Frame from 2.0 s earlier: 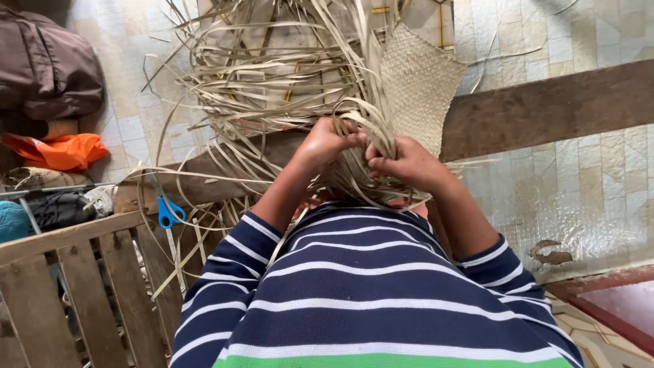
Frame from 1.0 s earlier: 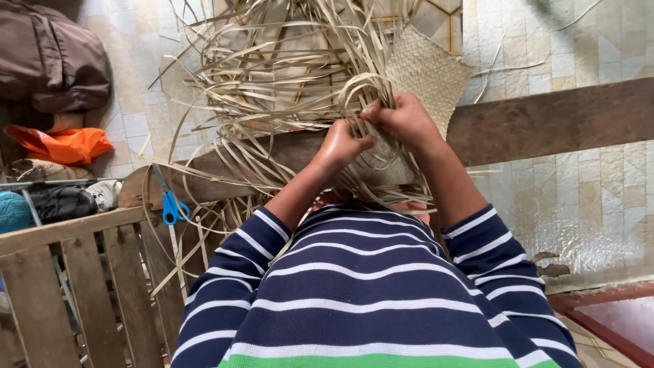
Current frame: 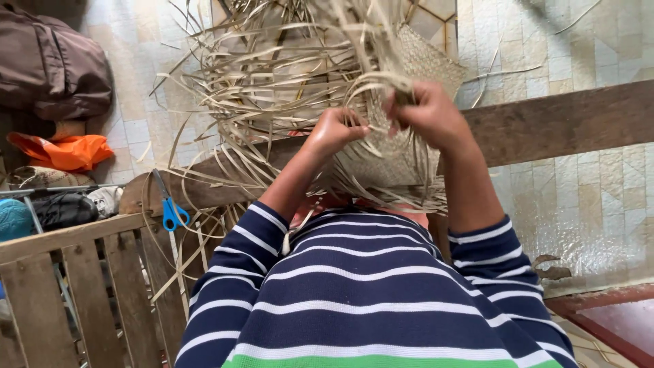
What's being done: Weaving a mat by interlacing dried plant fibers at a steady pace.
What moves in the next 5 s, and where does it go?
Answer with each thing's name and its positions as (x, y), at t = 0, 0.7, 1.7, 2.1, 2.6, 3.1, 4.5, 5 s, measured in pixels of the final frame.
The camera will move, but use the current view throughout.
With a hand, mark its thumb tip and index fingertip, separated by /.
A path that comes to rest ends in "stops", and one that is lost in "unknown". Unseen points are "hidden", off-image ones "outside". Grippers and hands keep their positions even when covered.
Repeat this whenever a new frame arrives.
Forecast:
partly woven straw mat with loose fiber ends: (407, 87) (409, 103) (400, 107) (393, 106) (398, 113) (407, 120) stops
left hand: (370, 130)/(364, 132) (360, 110)/(357, 110) (353, 137)/(351, 132) (327, 170)/(329, 161) (328, 175)/(328, 174) (337, 178)/(339, 176) (323, 177)/(318, 176) (317, 182)/(313, 180)
right hand: (383, 109)/(387, 107) (396, 169)/(399, 166) (408, 141)/(423, 129) (387, 141)/(385, 129) (369, 160)/(370, 144) (389, 182)/(394, 162) (363, 170)/(362, 150) (365, 169)/(366, 148)

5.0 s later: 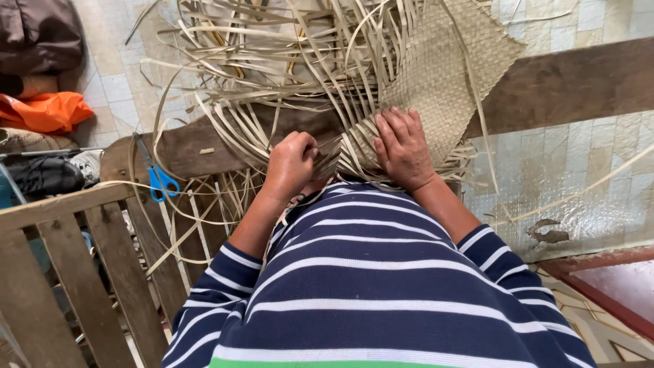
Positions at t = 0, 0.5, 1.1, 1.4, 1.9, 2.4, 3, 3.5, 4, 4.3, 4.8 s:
left hand: (318, 152)/(314, 149) (331, 152)/(323, 150) (333, 159)/(325, 162) (337, 151)/(329, 151) (316, 164)/(307, 163) (335, 157)/(325, 158) (330, 153)/(327, 148) (325, 158)/(317, 159) (334, 149)/(328, 146) (317, 164)/(311, 162) (328, 160)/(321, 156)

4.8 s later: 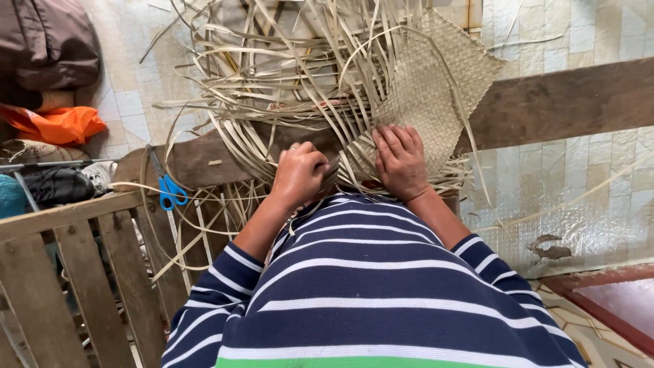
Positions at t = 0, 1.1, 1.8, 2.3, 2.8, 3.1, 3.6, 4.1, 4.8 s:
partly woven straw mat with loose fiber ends: (414, 96) (408, 101) (402, 105) (406, 103) (410, 104) (412, 101) (419, 109) (388, 106) (403, 91)
left hand: (329, 168)/(322, 165) (367, 149)/(362, 139) (336, 100)/(337, 77) unknown
right hand: (376, 150)/(371, 130) (372, 130)/(369, 122) (364, 138)/(364, 129) (364, 130)/(362, 123) (410, 120)/(418, 103) (460, 100)/(489, 86) (465, 140)/(482, 133) (430, 146)/(425, 143) (401, 165)/(401, 160)

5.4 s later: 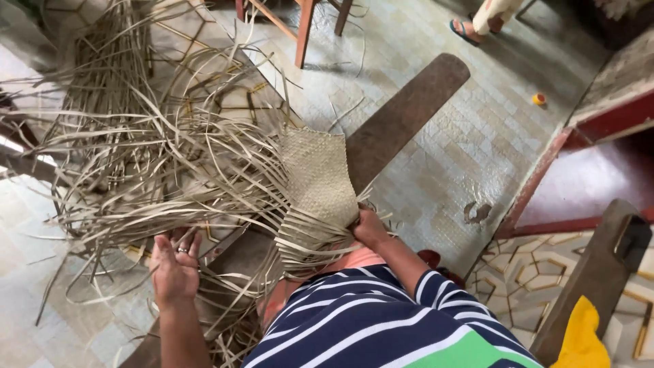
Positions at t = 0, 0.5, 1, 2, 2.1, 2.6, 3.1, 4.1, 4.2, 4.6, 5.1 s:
partly woven straw mat with loose fiber ends: (309, 186) (303, 182) (297, 188) (286, 183) (286, 183) (290, 175) (289, 174) (307, 187) (310, 186) (309, 185) (303, 186)
left hand: (157, 241)/(171, 225) (158, 236)/(170, 229) (161, 246)/(166, 238) (242, 239)/(236, 229) (241, 237)/(236, 229) (242, 230)/(242, 224) (246, 225)/(247, 223) (274, 253)/(267, 241) (273, 250)/(268, 238) (266, 254)/(264, 244) (272, 266)/(262, 250)
right hand: (347, 223)/(348, 209) (344, 219)/(344, 215) (346, 231)/(342, 225) (331, 214)/(330, 215) (330, 216)/(329, 213) (330, 211)/(334, 209) (328, 219)/(337, 211) (355, 222)/(353, 222) (357, 227)/(357, 227) (343, 228)/(352, 229) (330, 226)/(336, 220)

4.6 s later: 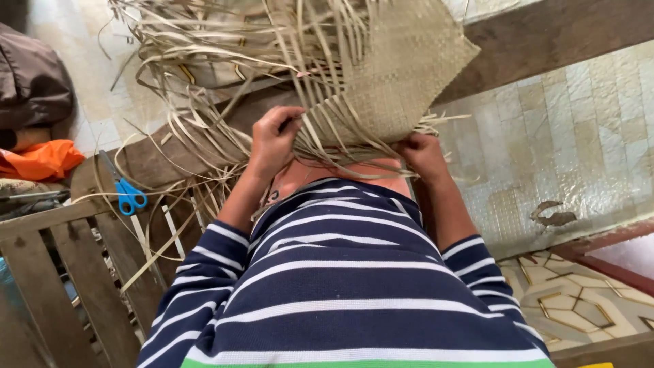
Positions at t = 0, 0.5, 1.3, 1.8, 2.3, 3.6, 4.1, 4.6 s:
partly woven straw mat with loose fiber ends: (388, 70) (379, 71) (356, 77) (382, 71) (378, 67) (414, 63) (404, 58) (400, 51)
left hand: (302, 123)/(305, 110) (301, 139)/(300, 116) (286, 140)/(281, 122) (314, 120)/(318, 124) (318, 122)/(319, 128) (344, 42)/(352, 64) (232, 38)/(217, 20) (217, 55)/(227, 62)
right hand: (394, 144)/(403, 151) (380, 137)/(389, 135) (383, 146)/(386, 127) (399, 128)/(407, 126) (404, 130)/(409, 129) (398, 126)/(406, 99) (413, 108)/(414, 99) (408, 99)/(405, 86)

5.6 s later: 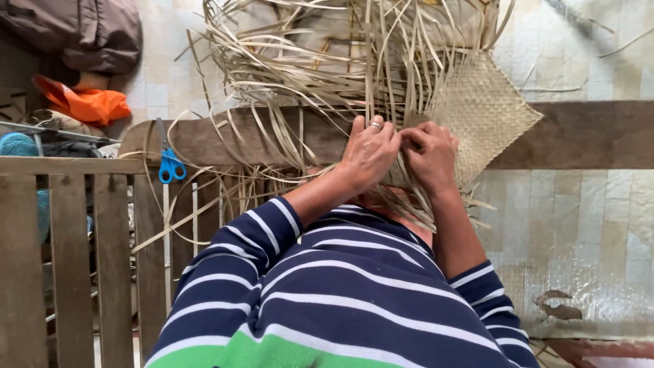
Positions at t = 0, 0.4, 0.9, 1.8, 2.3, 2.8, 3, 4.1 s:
partly woven straw mat with loose fiber ends: (460, 121) (461, 120) (468, 116) (460, 115) (463, 111) (457, 109) stops
left hand: (397, 138)/(392, 136) (389, 142)/(388, 139) (137, 87)/(126, 77) (353, 143)/(339, 143) (359, 147)/(353, 146) (366, 146)/(363, 145) (365, 149)/(364, 148) (372, 146)/(362, 138)
right hand: (402, 140)/(399, 140) (399, 140)/(398, 138) (399, 132)/(400, 133) (417, 131)/(419, 122) (402, 127)/(416, 120) (410, 127)/(417, 121) (412, 127)/(417, 122) (414, 122)/(422, 123)

